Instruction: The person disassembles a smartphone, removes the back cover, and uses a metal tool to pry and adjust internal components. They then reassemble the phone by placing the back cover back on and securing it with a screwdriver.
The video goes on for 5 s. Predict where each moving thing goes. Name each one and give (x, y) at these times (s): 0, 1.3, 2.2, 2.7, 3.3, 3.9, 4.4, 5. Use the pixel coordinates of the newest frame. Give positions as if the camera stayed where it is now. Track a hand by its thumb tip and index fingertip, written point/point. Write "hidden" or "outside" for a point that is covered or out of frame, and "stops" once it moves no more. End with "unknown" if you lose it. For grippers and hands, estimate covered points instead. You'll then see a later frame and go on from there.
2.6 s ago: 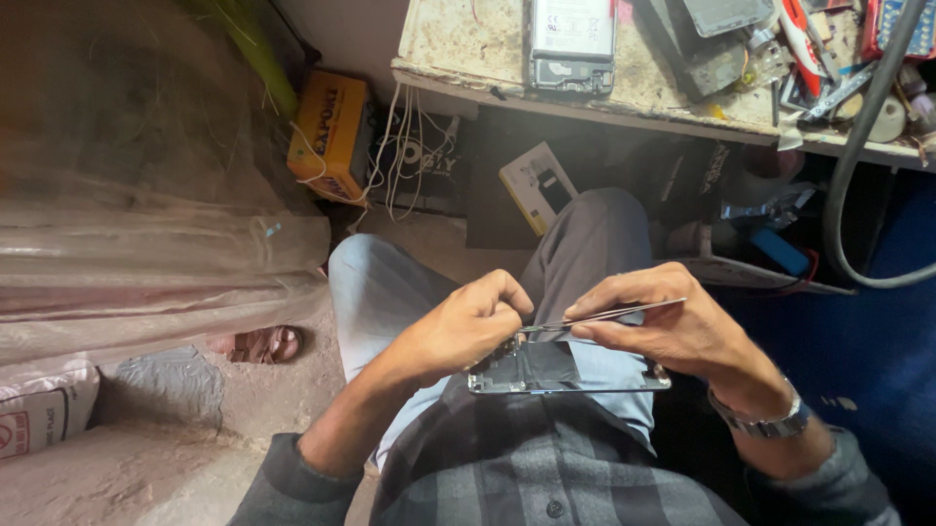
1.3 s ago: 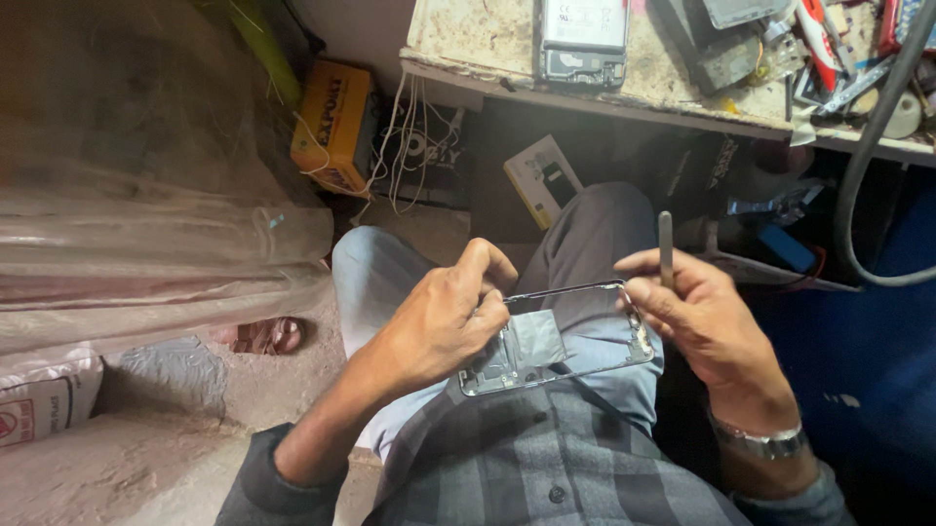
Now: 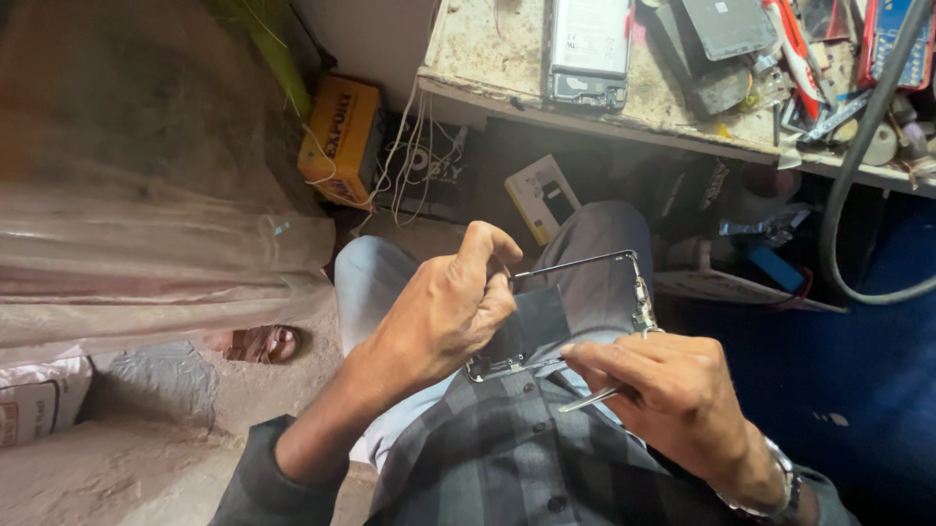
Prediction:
black phone midframe: (560, 319) (542, 289) (548, 307) (550, 311) (549, 307) (498, 303) (491, 304) (475, 315)
metal tweezers: (603, 394) (590, 371) (659, 352) (645, 355) (645, 354) (813, 56) (776, 80) (776, 80)
smartphone body with screen and exposed battery: (589, 35) (589, 35) (589, 35) (589, 35) (589, 35) (589, 35) (589, 35) (609, 31)
left hand: (510, 277)/(506, 247) (495, 298)/(500, 284) (501, 322)/(501, 306) (505, 328)/(502, 310) (503, 324)/(502, 310) (451, 313)/(448, 283) (432, 309)/(432, 264) (417, 320)/(418, 276)
right hand: (577, 371)/(573, 352) (559, 349)/(560, 318) (614, 365)/(618, 338) (599, 370)/(604, 341) (602, 368)/(606, 340) (780, 73)/(820, 54) (664, 84)/(686, 63) (592, 74)/(658, 47)

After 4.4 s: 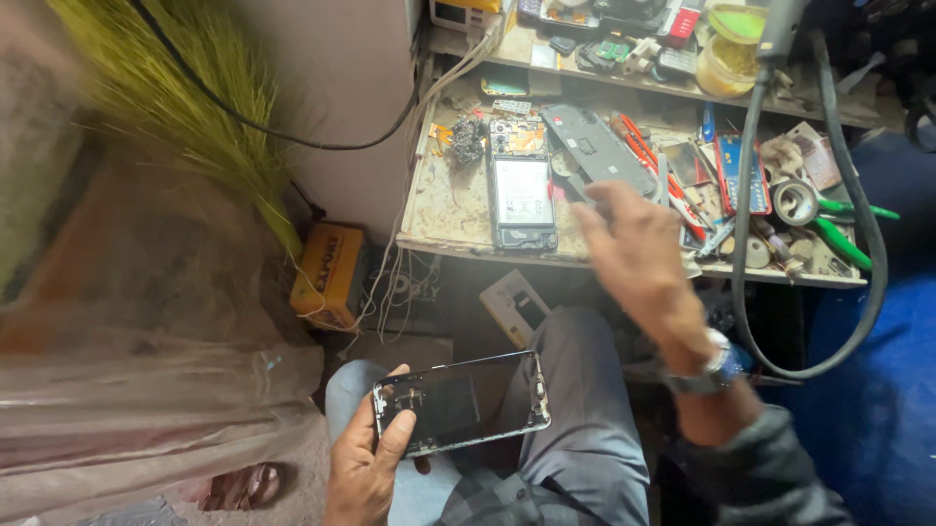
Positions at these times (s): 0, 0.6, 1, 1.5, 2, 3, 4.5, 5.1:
black phone midframe: (462, 405) (450, 416) (453, 418) (483, 400) (504, 411) (512, 397) (513, 409) (510, 408)
smartphone body with screen and exposed battery: (521, 181) (530, 175) (561, 167) (556, 324) (564, 365) (571, 378) (519, 390) (517, 390)
left hand: (407, 417)/(405, 372) (395, 428)/(393, 383) (402, 421)/(403, 378) (439, 390)/(438, 344) (478, 377)/(486, 354) (488, 369)/(493, 355) (471, 367)/(483, 363) (478, 370)/(485, 365)
right hand: (578, 212)/(593, 193) (523, 205)/(572, 179) (570, 195)/(575, 183) (598, 342)/(587, 323) (591, 389)/(577, 369) (601, 399)/(583, 374) (552, 427)/(524, 394) (533, 435)/(519, 397)

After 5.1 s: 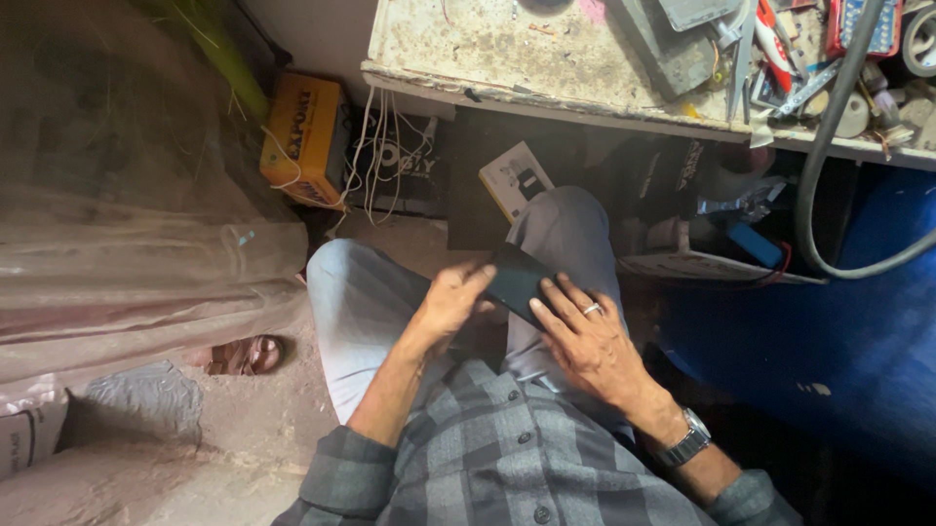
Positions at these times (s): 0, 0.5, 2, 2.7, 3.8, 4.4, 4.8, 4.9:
black phone midframe: (524, 311) (542, 308) (548, 321) (539, 337) (545, 352) (540, 340) stops
smartphone body with screen and exposed battery: (532, 292) (542, 302) (548, 324) (539, 341) (546, 361) (541, 344) (545, 355) (546, 355)
left hand: (490, 270)/(498, 265) (493, 285)/(502, 267) (519, 294)/(524, 288) (509, 323)/(515, 314) (520, 342)/(527, 329) (516, 345)/(522, 330) (523, 353)/(528, 331) (523, 354)/(526, 332)
right hand: (548, 340)/(534, 300) (599, 304)/(601, 277) (600, 315)/(580, 306) (601, 321)/(574, 316) (578, 347)/(562, 330) (577, 338)/(563, 318) (578, 353)/(566, 333) (579, 356)/(568, 334)

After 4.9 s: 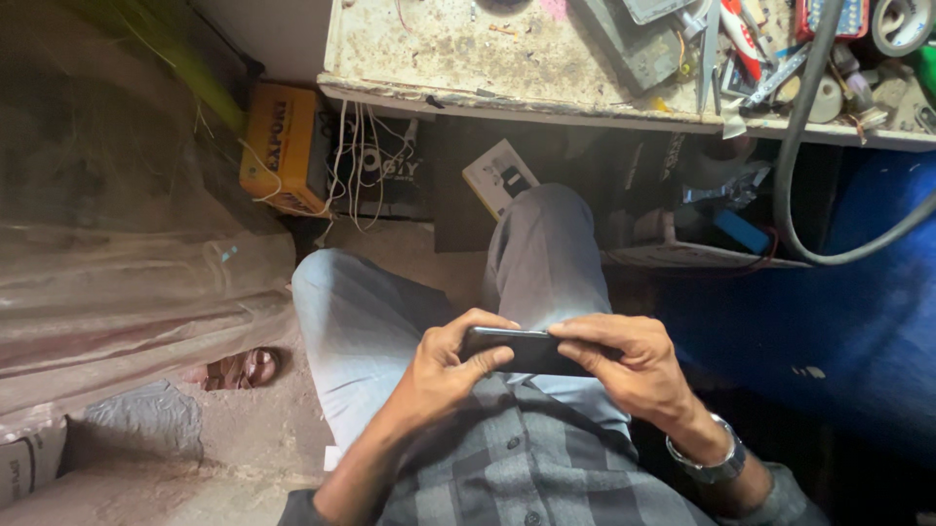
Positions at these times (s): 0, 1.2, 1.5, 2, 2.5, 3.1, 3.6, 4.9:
black phone midframe: (532, 342) (527, 346) (525, 356) (524, 368) (527, 373) (552, 305) (559, 339) (538, 354)
smartphone body with screen and exposed battery: (534, 354) (528, 349) (527, 350) (533, 342) (532, 345) (553, 308) (559, 339) (540, 359)
left hand: (511, 354)/(513, 331) (487, 363)/(508, 334) (499, 369)/(510, 342) (485, 377)/(510, 357) (486, 386)/(511, 363) (527, 342)/(494, 261) (542, 327)/(539, 306) (505, 375)/(507, 351)
right hand: (566, 353)/(554, 332) (571, 357)/(568, 332) (566, 360)/(566, 335) (565, 359)/(545, 345) (557, 376)/(542, 356) (575, 329)/(560, 303) (584, 324)/(578, 288) (574, 357)/(566, 336)

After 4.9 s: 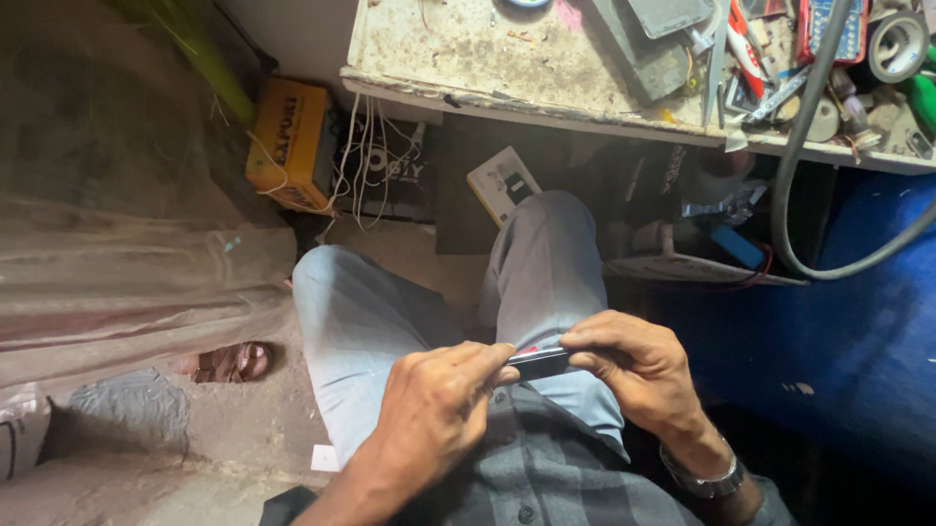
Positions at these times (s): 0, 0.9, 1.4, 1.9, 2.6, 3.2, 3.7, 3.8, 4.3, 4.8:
black phone midframe: (538, 361) (526, 360) (529, 366) (523, 362) (532, 320) (535, 332) (540, 337) (537, 330) stops
smartphone body with screen and exposed battery: (540, 365) (526, 365) (529, 366) (523, 367) (526, 324) (531, 336) (540, 338) (537, 333) (523, 331) (525, 335)
left hand: (505, 380)/(508, 356) (475, 379)/(485, 350) (482, 391)/(504, 360) (498, 379)/(498, 353) (492, 397)/(510, 370) (509, 350)/(508, 324) (522, 361)/(516, 336) (516, 359)/(511, 325) (499, 338)/(492, 314) (510, 316)/(505, 304)
right hand: (572, 366)/(566, 344) (585, 369)/(584, 332) (570, 383)/(567, 347) (540, 378)/(544, 316) (590, 351)/(559, 290) (552, 348)/(542, 328) (550, 347)/(551, 329) (553, 342)/(545, 324) (551, 338)/(546, 312) (547, 315)/(547, 305)

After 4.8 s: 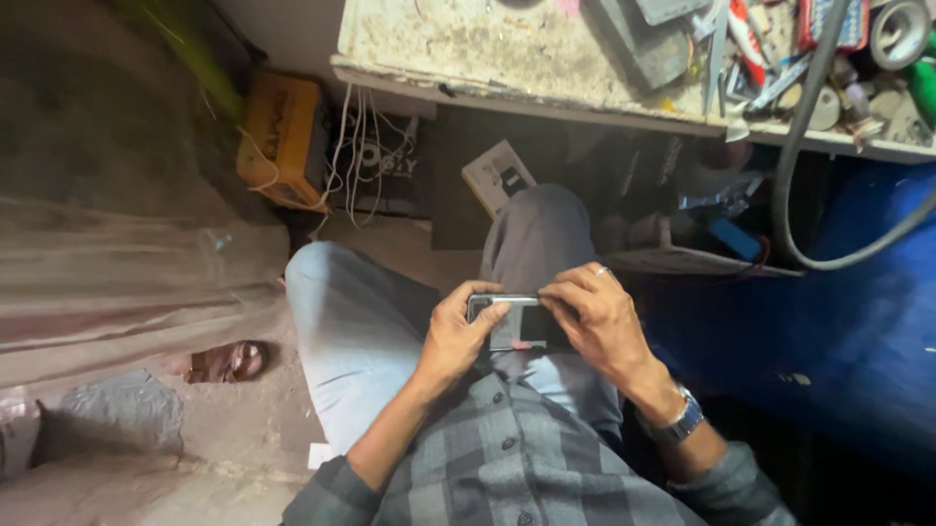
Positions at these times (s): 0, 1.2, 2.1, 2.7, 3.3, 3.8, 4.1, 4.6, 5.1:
black phone midframe: (529, 320) (531, 329) (530, 322) (528, 318) (476, 345) (480, 335) (481, 336) (484, 340) (496, 351)
metal tweezers: (717, 51) (717, 51) (717, 51) (717, 51) (631, 227) (576, 339) (564, 346) (549, 344) (553, 328)
smartphone body with screen and exposed battery: (524, 323) (527, 330) (525, 324) (523, 318) (475, 341) (478, 329) (480, 330) (480, 333) (494, 344)
left hand: (508, 304)/(503, 292) (517, 325)/(506, 281) (518, 319)/(507, 276) (504, 311)/(486, 270) (472, 292)/(466, 275) (468, 277)/(451, 253) (466, 277)/(448, 255) (467, 281)/(445, 269) (483, 287)/(465, 275)
right hand: (546, 303)/(545, 292) (545, 317)/(545, 301) (540, 312)/(543, 299) (625, 233)/(632, 216) (772, 41)/(808, 0) (552, 342)/(541, 317) (539, 348)/(534, 321) (529, 338)/(522, 312) (531, 320)/(524, 289)

